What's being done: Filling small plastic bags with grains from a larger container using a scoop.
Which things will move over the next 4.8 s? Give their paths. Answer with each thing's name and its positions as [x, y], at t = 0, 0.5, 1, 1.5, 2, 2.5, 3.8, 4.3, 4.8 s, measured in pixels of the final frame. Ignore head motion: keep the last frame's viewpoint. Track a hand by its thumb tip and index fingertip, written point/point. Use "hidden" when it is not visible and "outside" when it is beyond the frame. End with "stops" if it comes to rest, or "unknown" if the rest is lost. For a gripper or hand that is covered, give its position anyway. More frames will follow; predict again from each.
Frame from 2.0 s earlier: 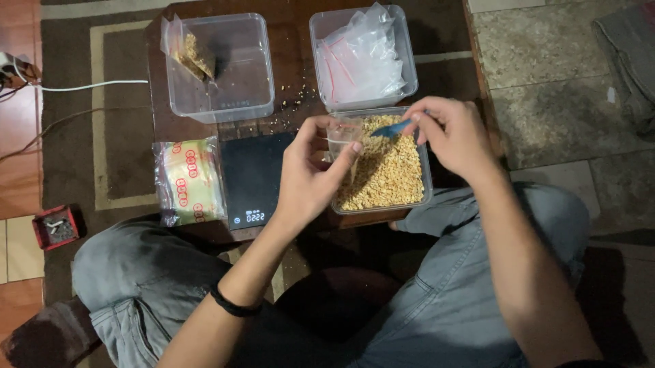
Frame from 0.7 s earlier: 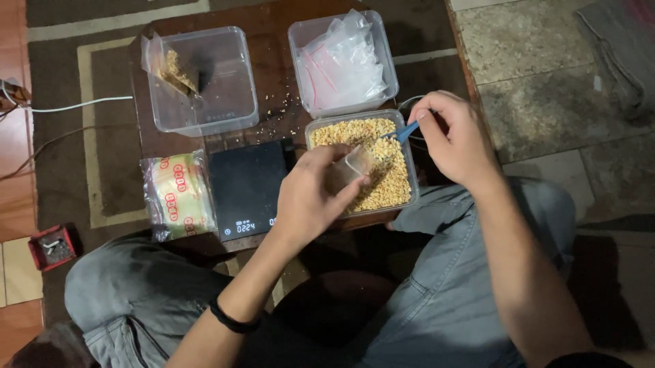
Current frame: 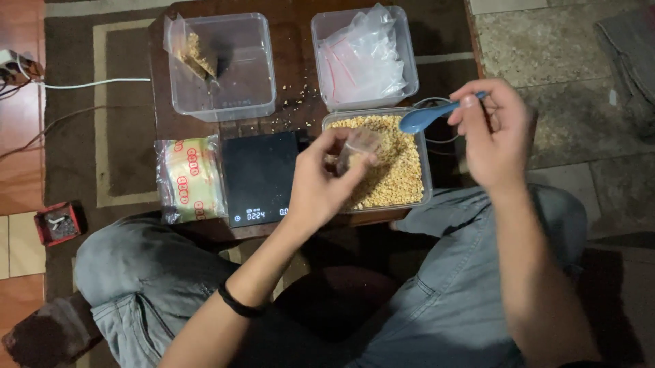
blue plastic spoon: [435, 112] [409, 141] [407, 144] [428, 129] [422, 131] [406, 135] [384, 161] [420, 137] [431, 129]
small clear zip bag: [356, 151] [354, 147] [354, 147] [368, 162] [372, 167] [368, 161] [345, 140] [353, 147] [375, 164]
left hand: [375, 160]/[360, 137] [368, 152]/[352, 134] [367, 154]/[350, 139] [382, 172]/[364, 146] [386, 180]/[369, 150] [387, 172]/[368, 147] [361, 144]/[340, 129] [369, 155]/[348, 138] [386, 178]/[374, 145]
right hand: [470, 98]/[454, 98] [424, 127]/[414, 125] [417, 133]/[406, 136] [447, 111]/[434, 115] [444, 109]/[430, 115] [441, 122]/[427, 123] [395, 144]/[383, 144] [439, 115]/[428, 116] [456, 106]/[441, 111]

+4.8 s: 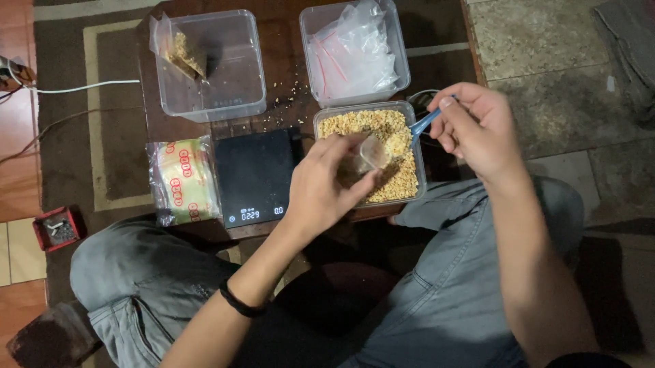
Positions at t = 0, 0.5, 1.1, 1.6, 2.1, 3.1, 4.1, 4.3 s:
blue plastic spoon: [423, 124] [380, 144] [402, 131] [411, 162] [388, 167] [380, 169] [425, 128] [405, 133]
small clear zip bag: [366, 159] [357, 159] [350, 143] [347, 138] [350, 141] [343, 139] [369, 164] [369, 166]
left hand: [377, 174]/[365, 141] [379, 168]/[363, 137] [366, 150]/[346, 136] [362, 145]/[343, 132] [365, 147]/[343, 136] [359, 145]/[337, 133] [384, 179]/[369, 151] [385, 177]/[370, 148]
right hand: [446, 100]/[432, 105] [402, 130]/[393, 131] [426, 112]/[414, 116] [421, 134]/[417, 140] [398, 146]/[390, 155] [387, 149]/[378, 153] [449, 102]/[435, 106] [435, 110]/[418, 113]

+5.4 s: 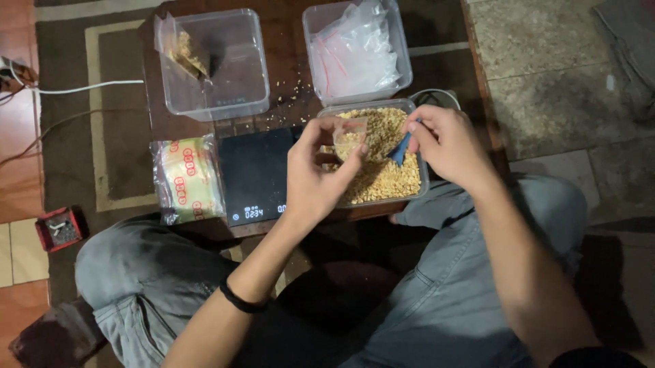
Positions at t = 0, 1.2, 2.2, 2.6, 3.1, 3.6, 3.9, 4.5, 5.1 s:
blue plastic spoon: [402, 146] [427, 105] [398, 154] stops
small clear zip bag: [349, 140] [364, 152] [362, 142] [371, 138] [370, 141] [372, 145] [370, 144] [378, 143] [394, 144]
left hand: [366, 148]/[345, 133] [375, 163]/[363, 138] [378, 169]/[347, 139] [378, 171]/[354, 159] [382, 183]/[361, 157] [385, 185]/[368, 152] [380, 167]/[364, 168] [384, 179]/[365, 149] [348, 165]/[373, 122]
right hand: [415, 128]/[408, 130] [466, 92]/[460, 89] [368, 159]/[368, 126] [372, 141]/[370, 130] [374, 152]/[380, 128] [374, 156]/[381, 135] [371, 166]/[373, 127] [378, 152]/[378, 129] [387, 152]/[389, 142]

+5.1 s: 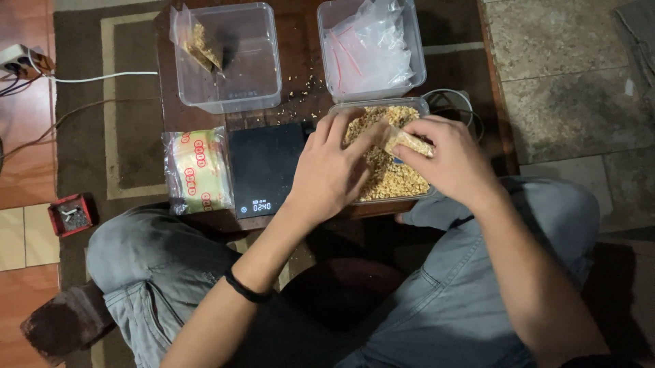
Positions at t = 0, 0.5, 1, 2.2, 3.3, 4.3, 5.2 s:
small clear zip bag: [407, 143] [407, 144] [409, 146] [387, 129] [383, 136] [382, 125] [382, 140]
left hand: [360, 163]/[387, 120] [360, 166]/[386, 109] [363, 169]/[391, 121] [374, 148]/[366, 146] [382, 154]/[372, 138] [387, 160]/[376, 143] [382, 154]/[372, 144]
right hand: [400, 151]/[402, 141] [401, 153]/[399, 142] [402, 154]/[401, 142] [383, 150]/[386, 115] [392, 142]/[393, 129] [391, 156]/[397, 125] [379, 143]/[380, 121]

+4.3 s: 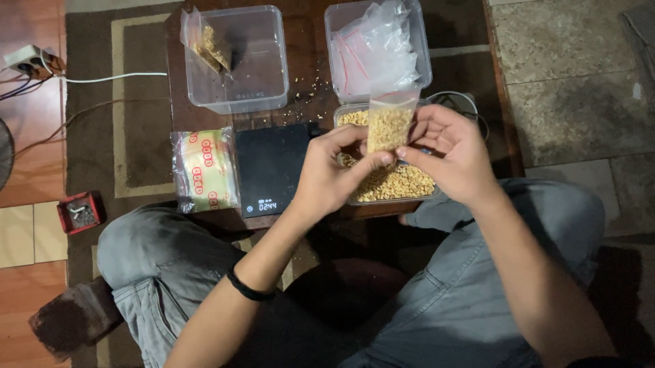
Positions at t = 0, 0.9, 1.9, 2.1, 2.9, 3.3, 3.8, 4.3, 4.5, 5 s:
small clear zip bag: [390, 125] [390, 140] [388, 154] [386, 154] [387, 155] [260, 77] [239, 56] [237, 50] [239, 50] hidden
left hand: [394, 160]/[384, 143] [389, 154]/[379, 143] [385, 148]/[381, 146] [382, 149]/[377, 148] [376, 150]/[374, 157] [246, 60]/[249, 68] [221, 38]/[220, 44] [211, 41]/[211, 47] [222, 38]/[205, 38] [254, 62]/[252, 61]
right hand: [398, 156]/[404, 125] [386, 143]/[388, 121] [393, 147]/[390, 141] [396, 144]/[392, 139] [395, 147]/[401, 138] [447, 116]/[448, 105] [433, 127]/[432, 116] [428, 128]/[427, 114] [426, 131]/[423, 121] [413, 139]/[408, 130]

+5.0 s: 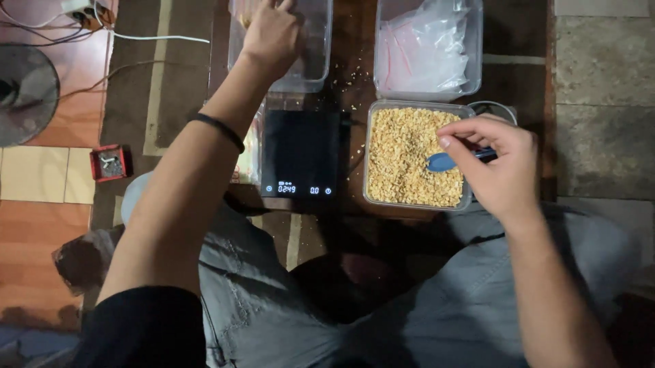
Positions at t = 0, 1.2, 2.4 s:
left hand: [288, 37]/[286, 37] [408, 81]/[406, 50] [391, 123]/[389, 123]
right hand: [446, 144]/[443, 133] [447, 142]/[441, 133] [407, 159]/[411, 105]

